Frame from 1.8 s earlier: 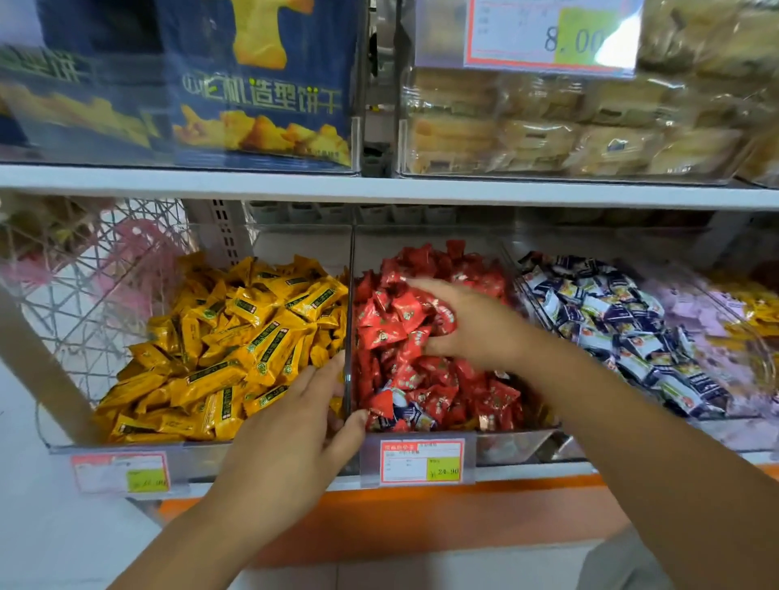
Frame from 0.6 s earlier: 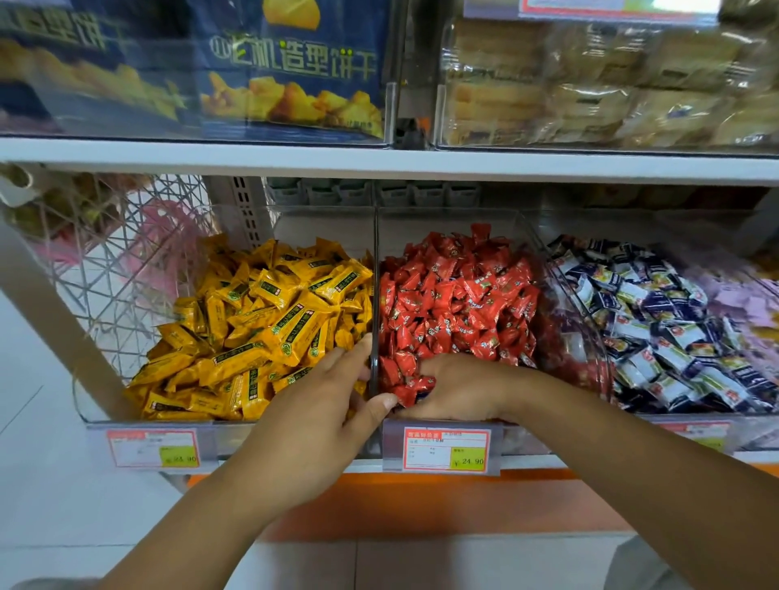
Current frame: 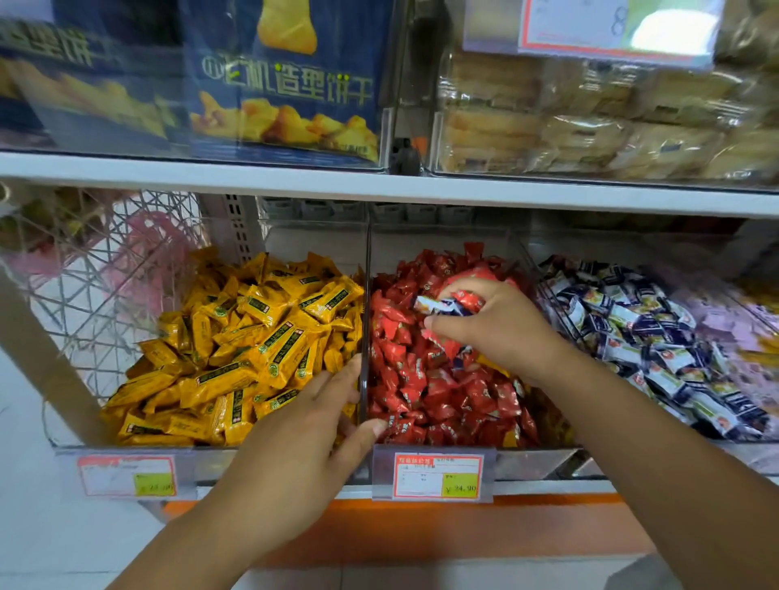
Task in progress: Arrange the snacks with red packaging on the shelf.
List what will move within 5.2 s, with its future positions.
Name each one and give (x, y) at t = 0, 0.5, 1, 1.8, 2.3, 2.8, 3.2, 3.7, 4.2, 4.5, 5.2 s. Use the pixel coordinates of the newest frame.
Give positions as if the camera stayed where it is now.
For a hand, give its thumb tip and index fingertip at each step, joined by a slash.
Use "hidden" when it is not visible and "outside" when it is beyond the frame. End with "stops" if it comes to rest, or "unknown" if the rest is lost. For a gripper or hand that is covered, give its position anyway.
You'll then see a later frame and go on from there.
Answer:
blue and white wrapped candy: (436, 305) (435, 346) (435, 346) (436, 345) (445, 339) (476, 319) (504, 300) (546, 272) hidden hidden hidden
blue and white wrapped candy: hidden (449, 390) (449, 390) (449, 390) (449, 390) (449, 390) (449, 390) (578, 283) hidden hidden hidden
blue and white wrapped candy: hidden (463, 369) (463, 369) (463, 369) (463, 369) (463, 369) (474, 348) hidden hidden hidden hidden
yellow wrapped snack: (491, 364) (500, 409) (500, 409) (500, 409) (500, 409) (500, 409) (500, 409) (500, 409) (500, 409) (500, 413) (420, 308)
right hand: (422, 318)/(432, 302) (475, 308)/(464, 258) (454, 352)/(437, 307) (428, 359)/(420, 320) (437, 354)/(427, 325) (456, 363)/(437, 344) (445, 352)/(446, 350) (521, 276)/(533, 270) (575, 305)/(573, 277) (509, 404)/(469, 388) (430, 311)/(409, 295)

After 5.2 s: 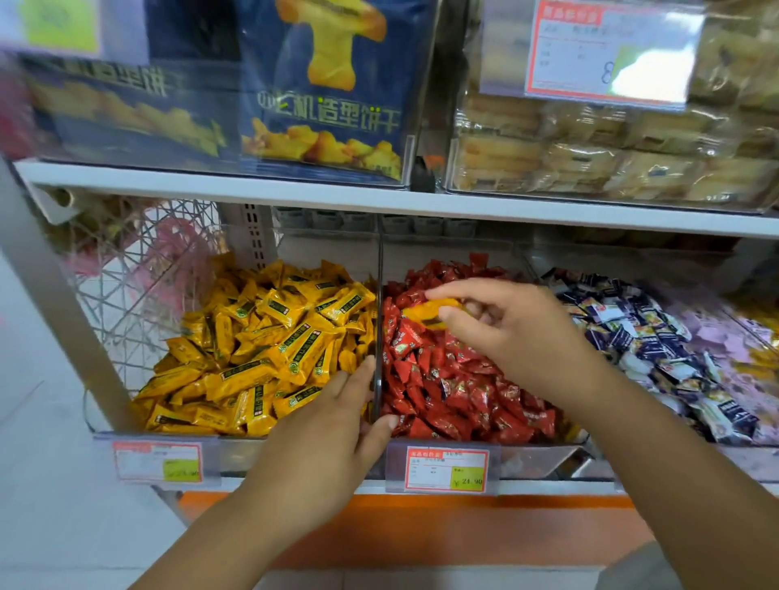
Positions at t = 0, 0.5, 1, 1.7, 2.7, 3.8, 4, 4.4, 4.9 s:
yellow wrapped snack: hidden hidden hidden hidden hidden (454, 361) (419, 337) (409, 347) (409, 347)
yellow wrapped snack: hidden hidden hidden hidden hidden (493, 377) (450, 360) (432, 385) (452, 372)
red wrapped candies: hidden hidden hidden hidden hidden (482, 323) (451, 303) (442, 312) hidden
right hand: (440, 314)/(421, 299) (429, 432)/(439, 328) (443, 356)/(429, 302) (436, 370)/(442, 346) (433, 397)/(465, 326) (461, 349)/(457, 316) (417, 323)/(429, 287) (475, 331)/(465, 309) (438, 390)/(431, 368)

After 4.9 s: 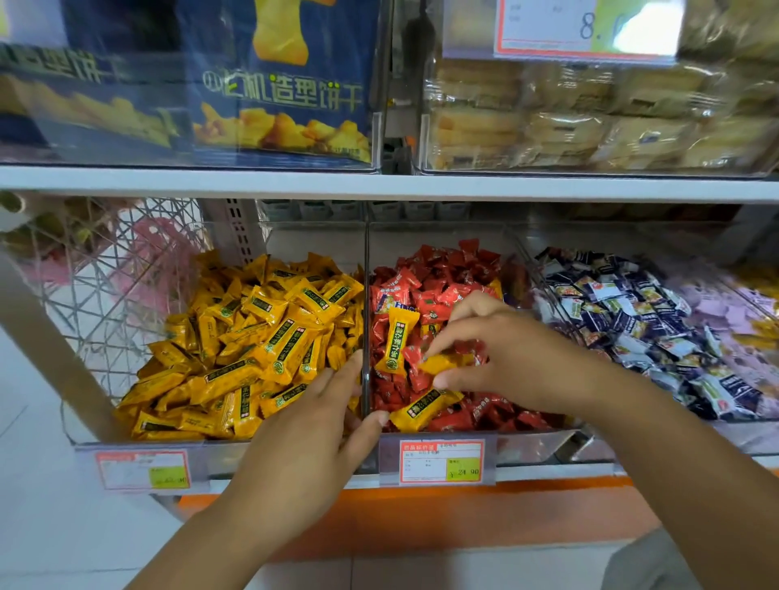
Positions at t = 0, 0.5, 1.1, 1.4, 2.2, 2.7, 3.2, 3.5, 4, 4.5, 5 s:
yellow wrapped snack: (397, 341) (400, 323) (433, 326) (369, 273) hidden hidden hidden hidden hidden hidden hidden
yellow wrapped snack: (443, 362) (419, 320) (453, 320) (405, 277) (293, 291) (317, 319) (317, 319) (317, 319) hidden hidden hidden
yellow wrapped snack: (425, 409) (425, 409) (425, 409) (425, 409) (425, 409) (417, 410) (426, 370) (362, 279) (319, 338) stops
blue and white wrapped candy: hidden hidden hidden hidden hidden hidden hidden (453, 383) (453, 383) (471, 355) (437, 367)
blue and white wrapped candy: hidden hidden (377, 352) (377, 352) (377, 352) (377, 352) (377, 352) (377, 352) (377, 352) (377, 352) (413, 393)
left hand: (386, 416)/(375, 340) (388, 410)/(372, 337) (385, 408)/(368, 334) (385, 403)/(363, 328) (388, 399)/(361, 322) (386, 405)/(364, 331) (387, 409)/(369, 337) (390, 410)/(371, 336) (389, 412)/(376, 338) (388, 424)/(377, 338) (391, 421)/(380, 337)
right hand: (429, 383)/(421, 359) (379, 332)/(406, 325) (434, 346)/(457, 352) (385, 295)/(396, 294) (257, 303)/(258, 243) (422, 417)/(399, 389) (421, 372)/(417, 364) (387, 259)/(379, 242) (431, 339)/(424, 343) (451, 363)/(451, 353) (399, 380)/(407, 383)

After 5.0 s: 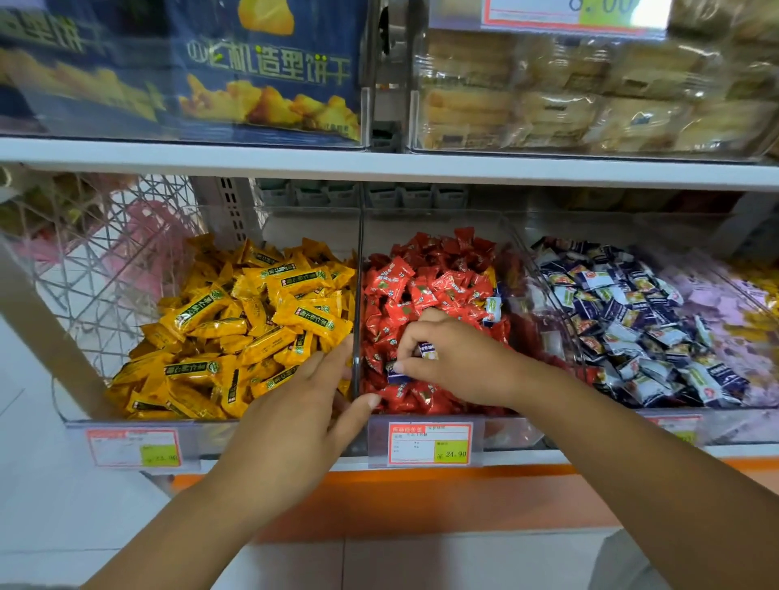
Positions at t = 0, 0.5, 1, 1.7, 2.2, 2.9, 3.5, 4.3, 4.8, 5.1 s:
blue and white wrapped candy: (426, 350) (446, 311) hidden hidden hidden hidden hidden hidden hidden hidden
blue and white wrapped candy: (398, 371) (432, 341) hidden hidden hidden hidden hidden hidden hidden hidden
blue and white wrapped candy: hidden hidden hidden hidden hidden hidden hidden (444, 318) (446, 325) (443, 350)
left hand: (378, 402)/(371, 321) (377, 393)/(363, 321) (376, 392)/(362, 320) (375, 365)/(358, 291) (381, 366)/(354, 285) (372, 388)/(349, 295) (378, 388)/(358, 298) (373, 390)/(358, 298) (377, 379)/(357, 295) (375, 382)/(351, 299)
right hand: (390, 364)/(398, 368) (426, 317)/(418, 319) (456, 378)/(471, 366) (572, 290)/(566, 275) (427, 327)/(452, 274) (445, 333)/(432, 309) (553, 265)/(548, 239) (440, 325)/(432, 286) (439, 331)/(432, 286) (435, 341)/(431, 270)

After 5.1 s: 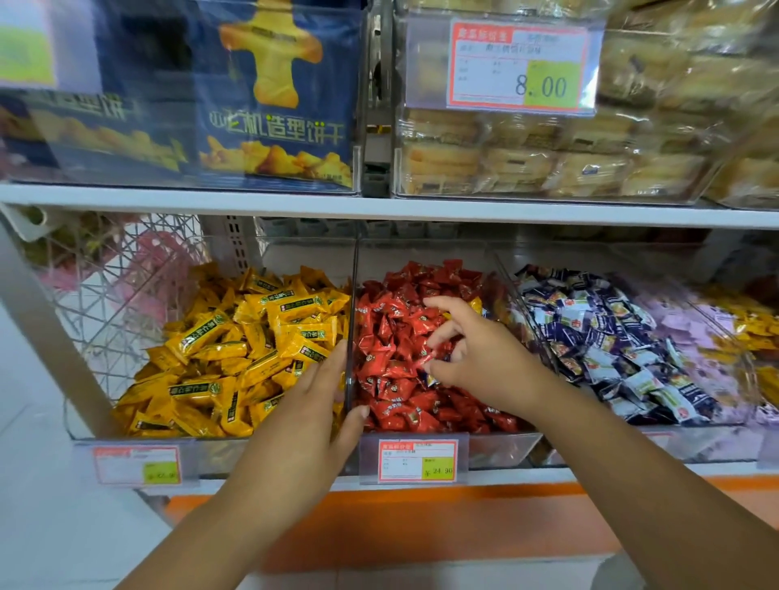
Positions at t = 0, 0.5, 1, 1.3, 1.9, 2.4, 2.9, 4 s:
blue and white wrapped candy: (431, 371) (560, 290) hidden hidden hidden hidden hidden hidden
bunch of yellow wrapped snacks: (469, 316) (469, 316) (472, 316) (471, 328) (445, 315) (447, 323) (474, 329) (472, 310)
left hand: (367, 401)/(345, 323) (379, 365)/(363, 307) (476, 331)/(469, 287) (474, 344)/(476, 301) (461, 297)/(469, 297) (481, 322)/(466, 314) (500, 344)/(488, 329) (489, 273)/(486, 276)
right hand: (423, 363)/(419, 296) (562, 299)/(558, 280) (524, 354)/(541, 299) (522, 357)/(522, 308) stops

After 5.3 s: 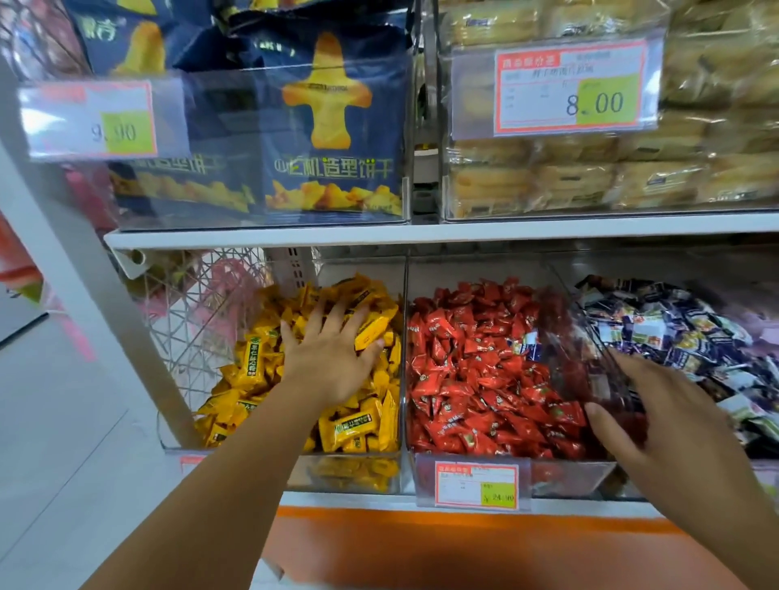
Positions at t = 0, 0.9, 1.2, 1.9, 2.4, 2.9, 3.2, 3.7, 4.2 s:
blue and white wrapped candy: (531, 347) (532, 341) (519, 319) hidden hidden hidden hidden hidden hidden
left hand: (382, 334)/(366, 299) (542, 364)/(531, 327) (532, 334)/(533, 325) (580, 290)/(557, 275) (508, 371)/(515, 352) (516, 324)/(527, 316) (514, 347)/(518, 319) (519, 346)/(525, 328) (583, 258)/(583, 269)
right hand: (589, 409)/(607, 364) (609, 391)/(612, 360) stops

